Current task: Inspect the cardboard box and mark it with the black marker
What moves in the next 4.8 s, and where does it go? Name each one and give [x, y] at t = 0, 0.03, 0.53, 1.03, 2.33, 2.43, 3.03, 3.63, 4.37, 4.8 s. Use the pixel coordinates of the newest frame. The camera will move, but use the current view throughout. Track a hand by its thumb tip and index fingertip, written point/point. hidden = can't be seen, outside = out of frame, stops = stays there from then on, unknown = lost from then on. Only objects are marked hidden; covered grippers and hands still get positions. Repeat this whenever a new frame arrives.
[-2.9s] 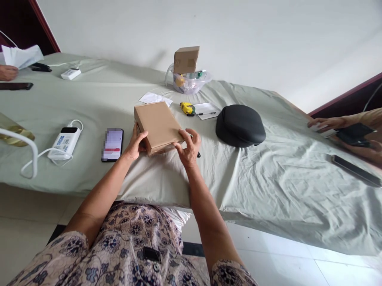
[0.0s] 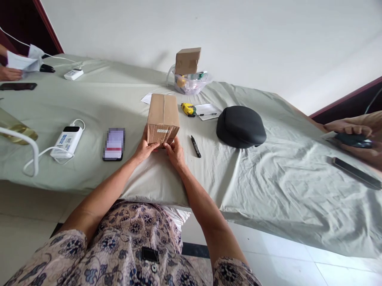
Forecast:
taped cardboard box: [163, 120] [163, 120] [158, 121] [155, 120] [156, 119] [156, 119] [157, 119] [157, 119] [162, 121] [165, 123]
black marker: [196, 146] [196, 146] [196, 146] hidden [173, 147] [181, 144] [189, 143] [197, 142] stops
left hand: [162, 143]/[151, 127] [162, 143]/[150, 127] [158, 140]/[150, 127] [155, 138]/[146, 126] [154, 137]/[144, 122] [154, 137]/[144, 122] [147, 140]/[144, 136] [144, 139]/[143, 129] [152, 141]/[148, 130] [155, 142]/[153, 133]
right hand: [163, 142]/[169, 133] [163, 142]/[168, 133] [196, 140]/[198, 136] unknown

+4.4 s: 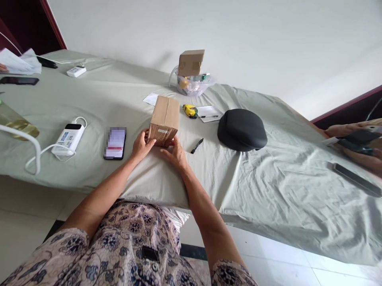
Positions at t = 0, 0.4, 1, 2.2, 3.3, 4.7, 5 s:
smartphone with lit screen: [115, 143] [115, 143] [115, 143] [115, 143] [132, 142] [152, 141] [143, 138]
left hand: [153, 141]/[149, 130] [157, 143]/[155, 133] [156, 141]/[153, 141] [113, 136]/[112, 138] [126, 136]/[123, 136] [144, 136]/[139, 139] [135, 133]/[130, 135]
right hand: [159, 150]/[171, 133] [164, 144]/[171, 139] [165, 145]/[170, 138] [163, 147]/[173, 133] [165, 144]/[167, 143] [150, 166]/[150, 160] [154, 162]/[149, 158]

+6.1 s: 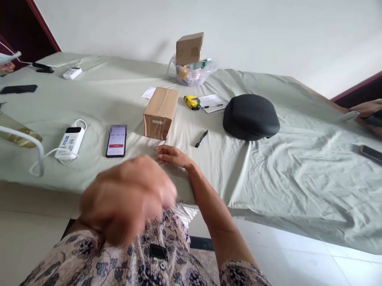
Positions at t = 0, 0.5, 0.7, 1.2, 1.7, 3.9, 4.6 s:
taped cardboard box: [161, 114] [161, 114] [161, 114] [161, 114] [162, 114] [169, 120] [167, 126]
right hand: [157, 158]/[153, 151] [157, 158]/[155, 152] [157, 158]/[154, 151] [167, 143]/[167, 136] [165, 147]/[169, 131] [194, 130]/[195, 130] [193, 131]/[193, 130]

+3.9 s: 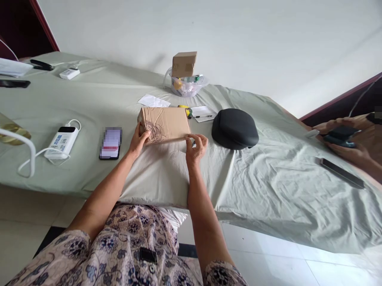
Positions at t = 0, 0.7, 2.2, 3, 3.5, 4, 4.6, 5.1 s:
black marker: hidden hidden [197, 141] [203, 146] stops
left hand: [150, 130]/[144, 121] [151, 133]/[142, 117] [146, 129]/[144, 122] [144, 128]/[142, 123] [153, 133]/[144, 118] [155, 136]/[145, 120] [154, 136]/[141, 120] [163, 143]/[141, 122]
right hand: [187, 136]/[187, 136] [185, 137]/[185, 137] [189, 140]/[192, 139] [184, 138]/[182, 134] [193, 135]/[186, 141] [193, 136]/[186, 143] [188, 137]/[185, 136] [165, 141]/[193, 130]

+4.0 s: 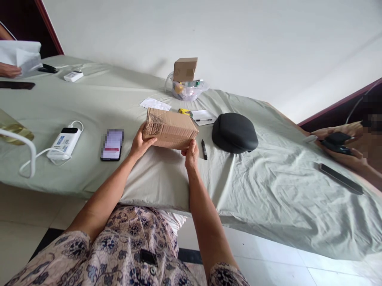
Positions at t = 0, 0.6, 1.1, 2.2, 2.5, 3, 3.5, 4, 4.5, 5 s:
taped cardboard box: [170, 130] [167, 126] [171, 131] [162, 130] [160, 127] [158, 127] [159, 126] [161, 128] [164, 128] [166, 128]
left hand: [157, 138]/[147, 123] [155, 139]/[143, 122] [164, 145]/[143, 124] [155, 137]/[134, 119] [154, 136]/[130, 119] [151, 133]/[135, 126] [160, 139]/[141, 124] [157, 137]/[145, 122] unknown
right hand: [194, 139]/[187, 145] [188, 140]/[185, 139] [166, 143]/[194, 133] [178, 144]/[189, 132] [177, 143]/[182, 141] [164, 149]/[169, 144] [157, 152]/[160, 148] [167, 148]/[172, 139] [187, 140]/[183, 144] [186, 142]/[183, 145]

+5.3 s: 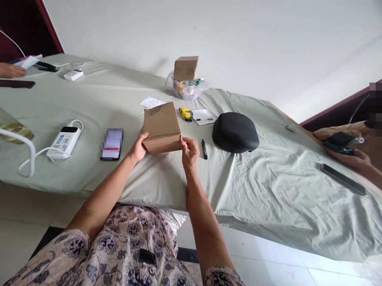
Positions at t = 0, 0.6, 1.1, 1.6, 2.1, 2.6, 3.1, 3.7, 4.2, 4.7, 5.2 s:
taped cardboard box: [162, 128] [165, 129] [163, 126] [163, 125] [166, 127] [173, 130] [176, 132] [174, 128] [172, 128] [169, 123] [172, 124]
left hand: [147, 132]/[152, 131] [145, 132]/[154, 132] [141, 129]/[156, 129] [142, 129]/[155, 131] [134, 126]/[152, 128] [150, 132]/[143, 125] [160, 139]/[152, 123] [152, 133]/[152, 124] [148, 132]/[151, 126] [141, 128]/[149, 128] [143, 131]/[154, 132]
right hand: [182, 141]/[180, 140] [186, 143]/[186, 133] [157, 153]/[178, 131] [162, 151]/[181, 131] [173, 147]/[178, 135] [159, 153]/[161, 141] [160, 148]/[161, 144] [190, 140]/[197, 134] [201, 139]/[196, 139] [199, 137]/[196, 137] [195, 138]/[206, 129]

